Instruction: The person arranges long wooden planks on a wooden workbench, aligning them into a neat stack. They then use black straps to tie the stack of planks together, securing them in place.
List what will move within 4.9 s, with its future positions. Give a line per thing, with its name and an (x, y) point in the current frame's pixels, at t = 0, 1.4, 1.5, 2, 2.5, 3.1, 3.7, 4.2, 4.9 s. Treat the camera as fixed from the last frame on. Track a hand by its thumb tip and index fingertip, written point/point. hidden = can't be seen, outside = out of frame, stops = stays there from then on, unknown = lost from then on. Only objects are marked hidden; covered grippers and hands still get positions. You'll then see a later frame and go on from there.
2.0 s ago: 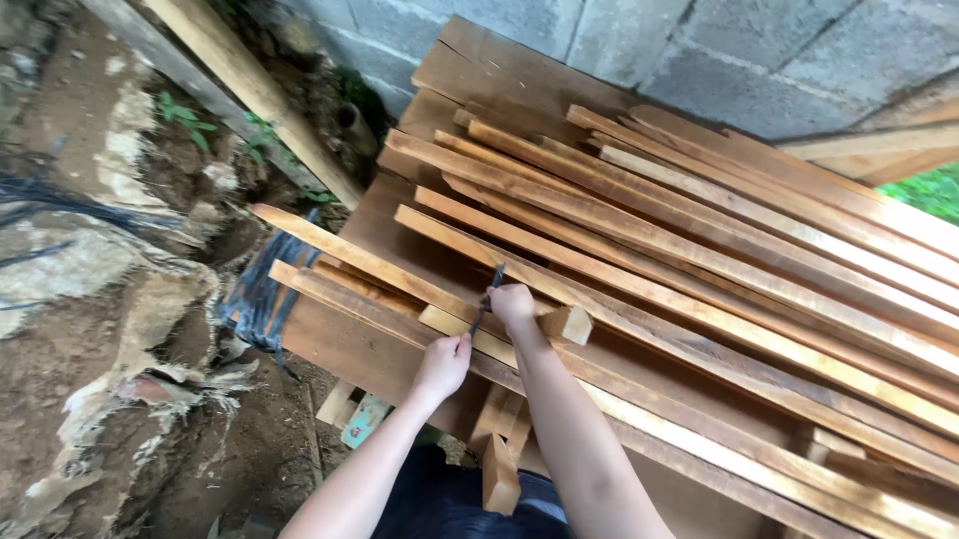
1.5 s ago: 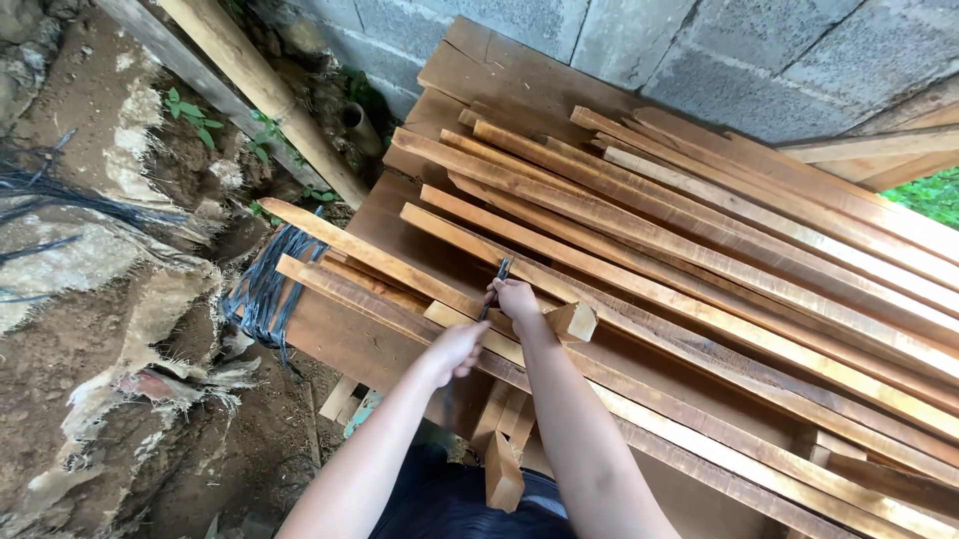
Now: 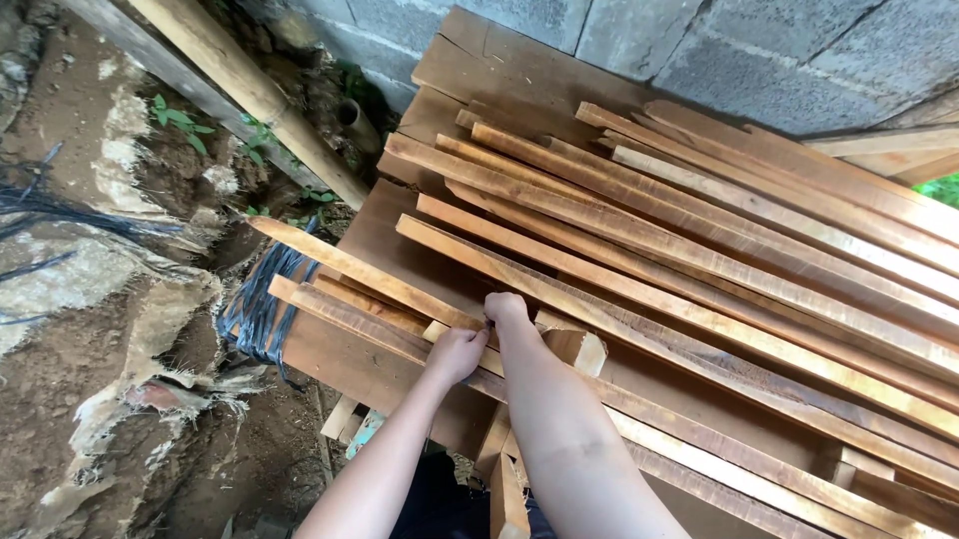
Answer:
black plastic strap: (489, 329) (487, 325) (488, 322) (489, 327) (488, 318) (491, 316) (496, 314) (487, 319) (474, 344)
left hand: (487, 335)/(482, 355) (483, 335)/(481, 355) (488, 335)/(487, 353) (491, 334)/(485, 350) (488, 337)/(483, 354) (489, 338)/(481, 355) (485, 336)/(478, 360) (491, 332)/(487, 351) (442, 369)/(455, 391)

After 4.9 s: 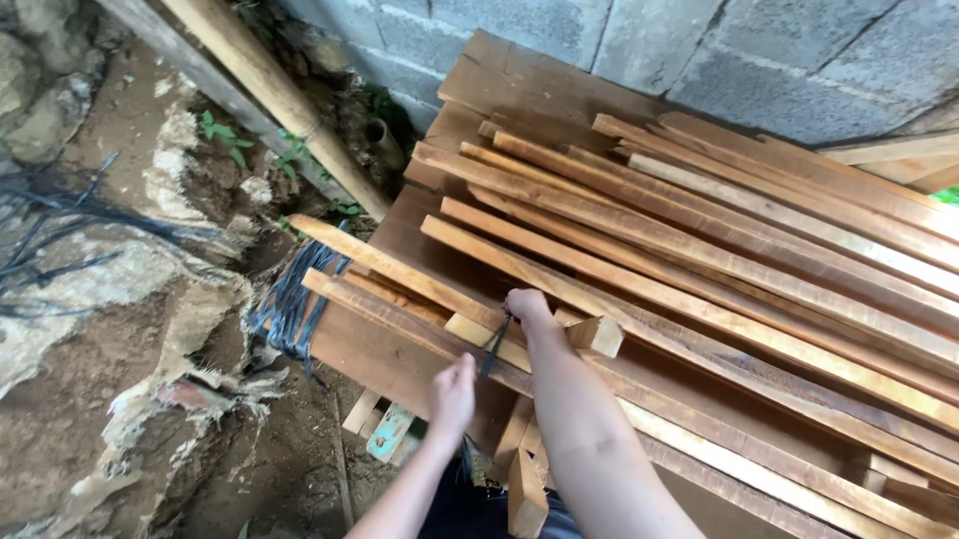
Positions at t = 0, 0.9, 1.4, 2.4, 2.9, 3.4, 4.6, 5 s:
black plastic strap: (496, 340) (509, 329) (503, 302) (505, 301) (497, 308) (501, 311) (502, 309) (509, 302)
left hand: (467, 361)/(479, 383) (444, 303)/(443, 308) (495, 273)/(502, 251) (500, 305)/(501, 305) (495, 311)/(494, 312) (497, 315)/(498, 313) (500, 293)/(494, 285) (510, 315)/(503, 315)
right hand: (510, 297)/(505, 306) (511, 299)/(516, 300) (505, 297)/(500, 314) (507, 308)/(503, 296) (511, 323)/(501, 323) (510, 325)/(507, 311) (500, 305)/(497, 307) (508, 287)/(500, 299)

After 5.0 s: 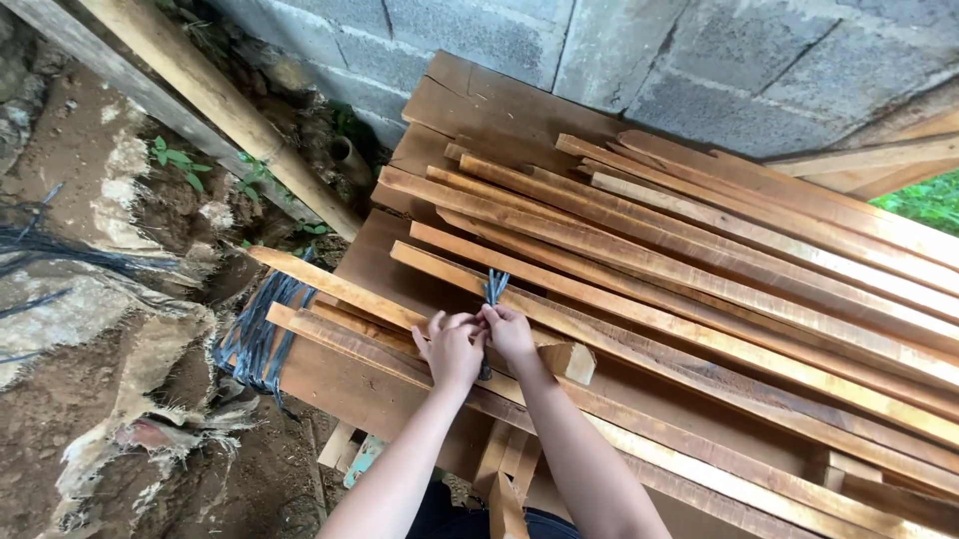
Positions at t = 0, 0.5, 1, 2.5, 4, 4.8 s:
black plastic strap: hidden hidden hidden hidden (305, 354) (324, 350)
left hand: (489, 335)/(483, 334) (491, 337)/(479, 341) (483, 338)/(468, 312) (463, 371)/(396, 365) (290, 362)/(291, 353) (290, 359)/(291, 356)
right hand: (487, 305)/(479, 317) (486, 302)/(478, 312) (485, 308)/(497, 300) (469, 369)/(476, 333) (311, 354)/(325, 355) (317, 358)/(323, 354)

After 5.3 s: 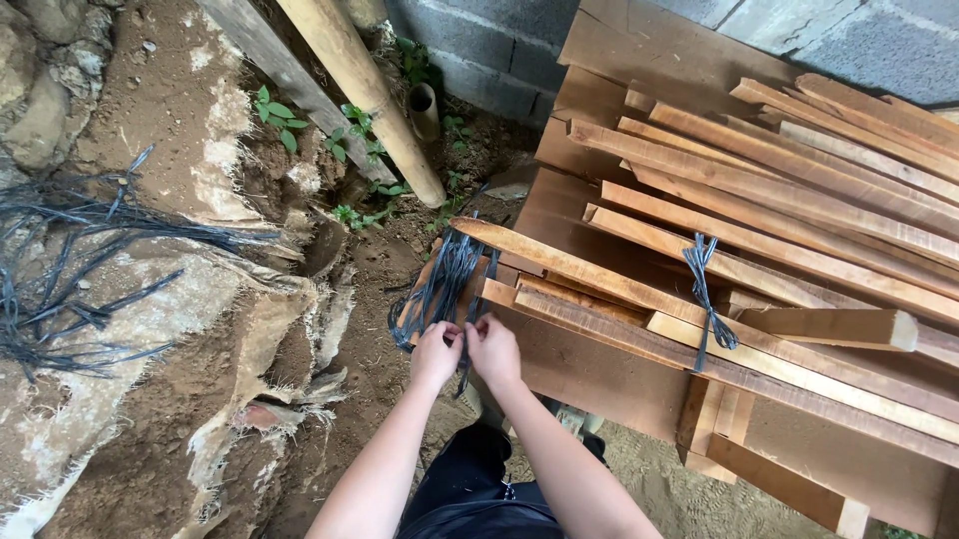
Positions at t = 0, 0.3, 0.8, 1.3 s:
black plastic strap: (469, 329) (470, 335) (468, 336) (484, 348)
left hand: (461, 339)/(459, 338) (445, 330)/(439, 330) (451, 333)/(443, 332) (442, 321)/(436, 329)
right hand: (468, 329)/(475, 334) (456, 320)/(465, 317) (459, 320)/(463, 322) (487, 351)/(479, 349)

